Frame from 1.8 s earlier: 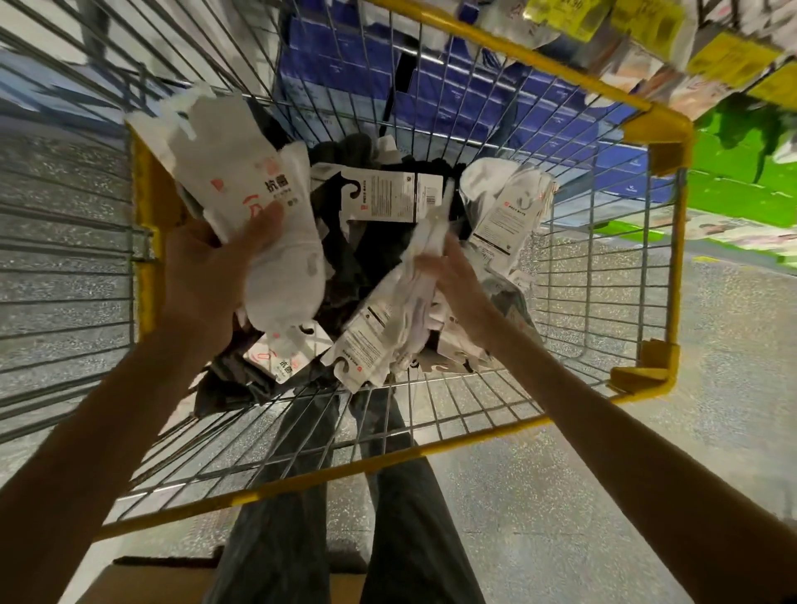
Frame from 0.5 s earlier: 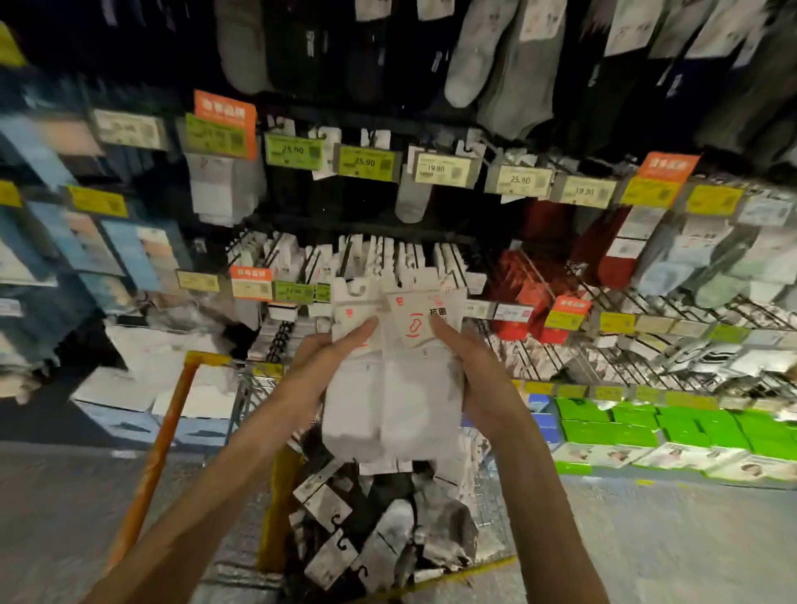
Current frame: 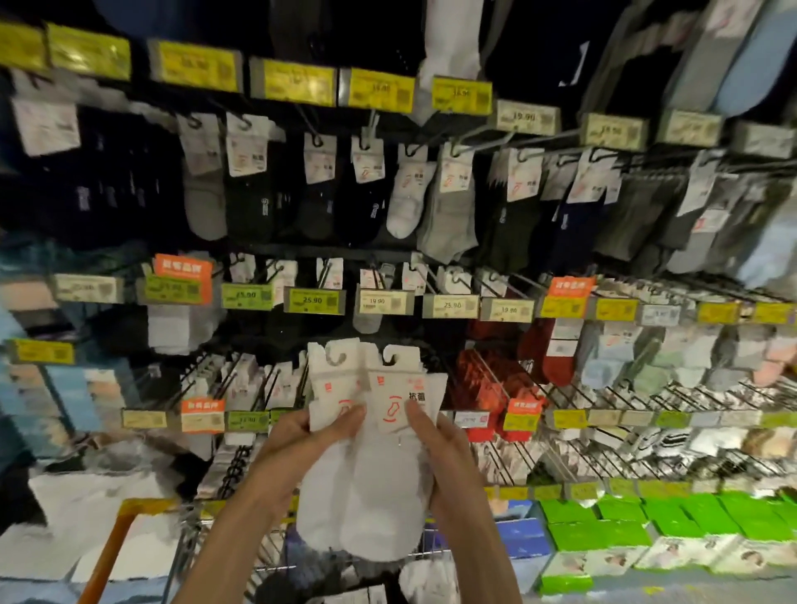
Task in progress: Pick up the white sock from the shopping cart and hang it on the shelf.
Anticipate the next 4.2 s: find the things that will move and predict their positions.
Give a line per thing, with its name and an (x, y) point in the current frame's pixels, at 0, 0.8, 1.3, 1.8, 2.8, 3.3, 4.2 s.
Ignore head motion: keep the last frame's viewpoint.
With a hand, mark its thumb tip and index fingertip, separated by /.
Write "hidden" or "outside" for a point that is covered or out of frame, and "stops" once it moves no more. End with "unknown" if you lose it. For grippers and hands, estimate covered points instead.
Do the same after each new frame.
white sock pack: (392, 455) (423, 314) (479, 242) (455, 205) (431, 186) (419, 192) (415, 193)
white sock pack: (330, 448) (363, 304) (416, 238) (405, 220) (376, 228) (375, 229) (376, 217)
left hand: (363, 419)/(366, 414) (398, 277)/(397, 274) (450, 208)/(442, 205) (431, 179)/(419, 182) (394, 190)/(387, 194) (392, 189)/(385, 193) (392, 178)/(388, 182)
right hand: (403, 408)/(404, 407) (427, 274)/(426, 264) (479, 181)/(477, 175) (465, 134)/(469, 127) (423, 184)/(433, 142) (415, 202)/(415, 166) (415, 200)/(416, 170)

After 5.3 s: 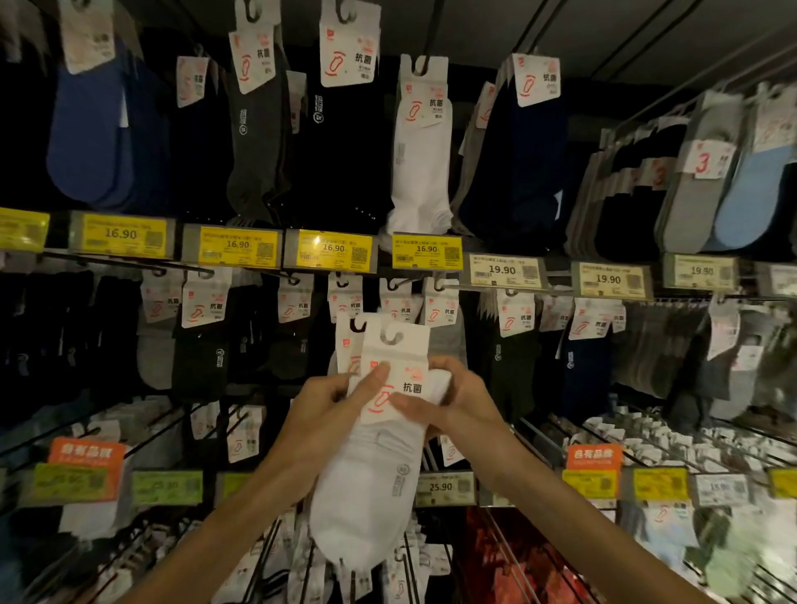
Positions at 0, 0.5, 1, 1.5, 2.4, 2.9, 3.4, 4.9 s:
white sock pack: (374, 448) (404, 394) (406, 384) (399, 367) (394, 346) (387, 341) (393, 327) (393, 327)
light gray sock pack: hidden (336, 463) (349, 436) (334, 398) (338, 401) (344, 404) (364, 407) (469, 389)
left hand: (388, 367)/(395, 376) (395, 366)/(398, 381) (400, 356)/(401, 374) (342, 384)/(352, 365) (342, 388)/(355, 364) (343, 388)/(345, 350) (363, 399)/(345, 332) (480, 338)/(471, 304)
right hand: (392, 398)/(409, 367) (430, 325)/(450, 295) (428, 315)/(437, 290) (395, 368)/(397, 313) (394, 345)/(389, 309) (395, 344)/(383, 310) (397, 338)/(380, 341) (493, 286)/(494, 270)

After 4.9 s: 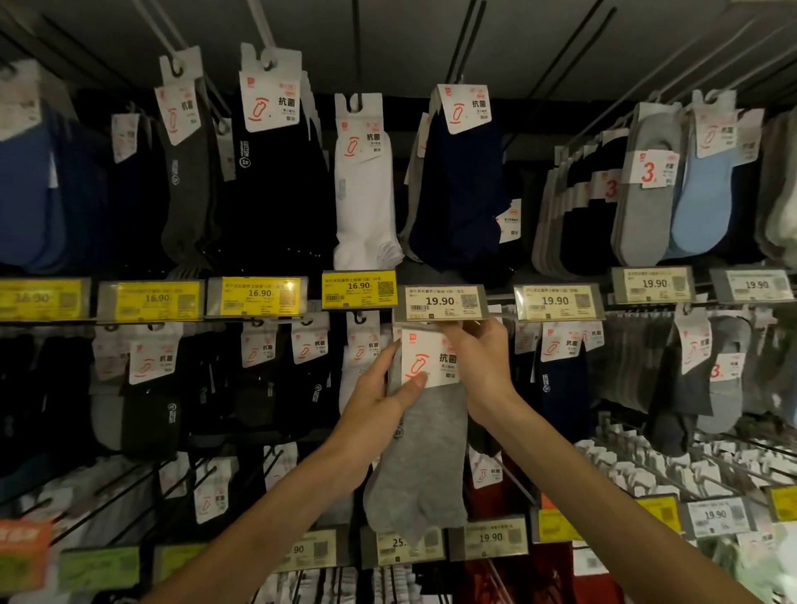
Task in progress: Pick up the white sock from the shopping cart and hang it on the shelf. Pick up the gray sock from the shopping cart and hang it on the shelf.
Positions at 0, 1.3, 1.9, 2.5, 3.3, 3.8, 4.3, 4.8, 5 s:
light gray sock pack: (421, 430) (424, 407) (415, 402) (412, 386) (414, 371) stops
left hand: (425, 375)/(417, 338) (415, 377)/(408, 355) (382, 414)/(392, 394) (368, 400)/(380, 384) (313, 512)/(324, 483) outside outside outside outside
right hand: (437, 316)/(438, 300) (436, 356)/(454, 313) (405, 373)/(413, 330) (399, 359)/(405, 321) (385, 503)/(380, 481) outside outside outside outside

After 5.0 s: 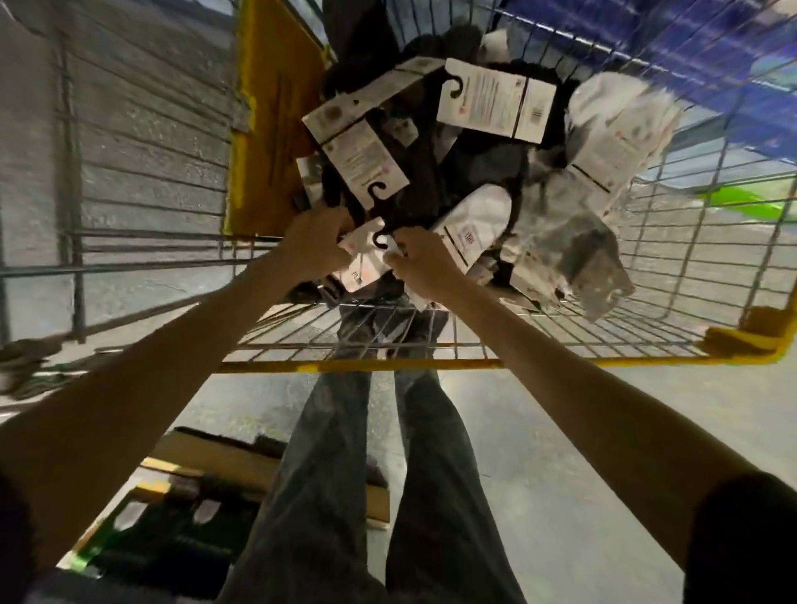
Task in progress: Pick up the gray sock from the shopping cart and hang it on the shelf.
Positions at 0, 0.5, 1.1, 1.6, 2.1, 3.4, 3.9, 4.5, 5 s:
dark gray sock pack: (342, 274) (346, 219) (356, 223) (339, 220) (332, 239) hidden hidden hidden hidden
white sock pack: (463, 237) (463, 237) (463, 237) (467, 212) (385, 178) outside hidden hidden hidden
light gray sock pack: (570, 247) (570, 247) (570, 247) (570, 247) (570, 247) (623, 267) hidden hidden hidden
left hand: (348, 260)/(344, 232) (396, 183)/(397, 189) (354, 161)/(327, 141) (345, 172)/(291, 112) (350, 153)/(386, 155) (589, 13)/outside unknown
right hand: (387, 258)/(386, 261) (454, 118)/(443, 152) (456, 284)/(411, 233) (469, 204)/(461, 201) (421, 154)/(393, 159) (749, 283)/(735, 237) unknown

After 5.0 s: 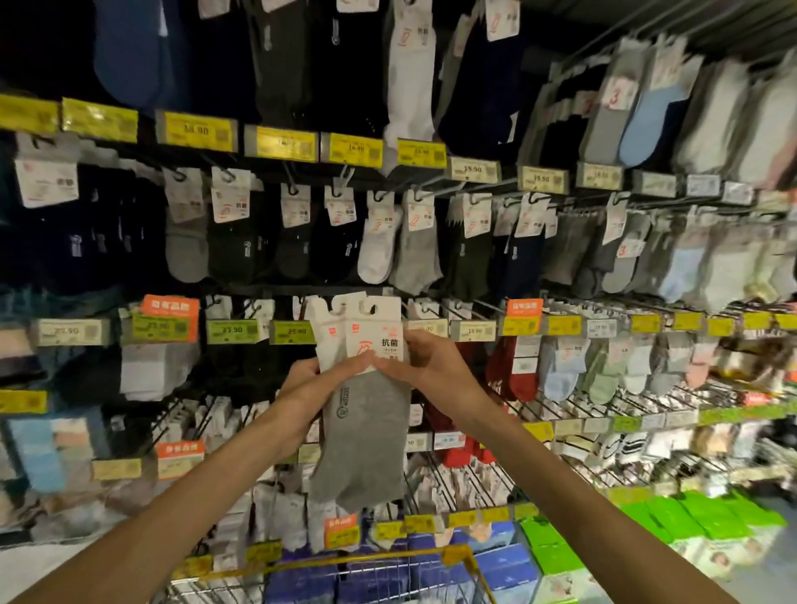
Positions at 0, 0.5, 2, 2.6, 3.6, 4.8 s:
white sock pack: (326, 349) (384, 300) (420, 250) (418, 244) (394, 259) (379, 255)
light gray sock pack: (366, 405) (415, 343) (468, 254) (465, 251) (459, 235) (425, 242)
left hand: (372, 358)/(370, 358) (420, 292)/(421, 297) (448, 223)/(438, 226) (447, 220)/(439, 220) (411, 236)/(402, 233) (396, 230)/(386, 230)
right hand: (376, 360)/(376, 336) (432, 305)/(431, 295) (477, 196)/(472, 179) (465, 180)/(465, 171) (446, 228)/(448, 204) (425, 245)/(415, 216)

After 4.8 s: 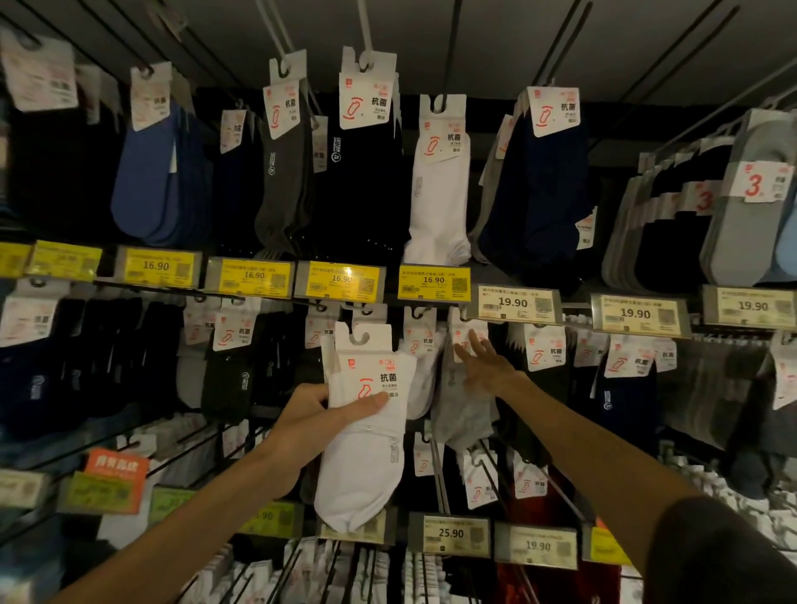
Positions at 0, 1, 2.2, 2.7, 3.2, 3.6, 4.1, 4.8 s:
dark gray sock pack: hidden hidden (359, 459) (359, 454) (334, 423) (346, 450) (346, 447) (333, 446)
white sock pack: (364, 430) (393, 468) (421, 406) (419, 402) (416, 379) (413, 375) (415, 364) (415, 366)
left hand: (384, 400)/(382, 388) (411, 412)/(412, 402) (427, 355)/(425, 357) (422, 357)/(423, 362) (346, 385)/(357, 378) (358, 408)/(367, 393) (359, 407)/(365, 384) (343, 417)/(315, 353)
right hand: (467, 384)/(456, 343) (413, 391)/(418, 387) (436, 314)/(450, 311) (435, 317)/(443, 316) (413, 400)/(414, 352) (414, 394)/(410, 341) (420, 381)/(419, 338) (412, 365)/(413, 339)

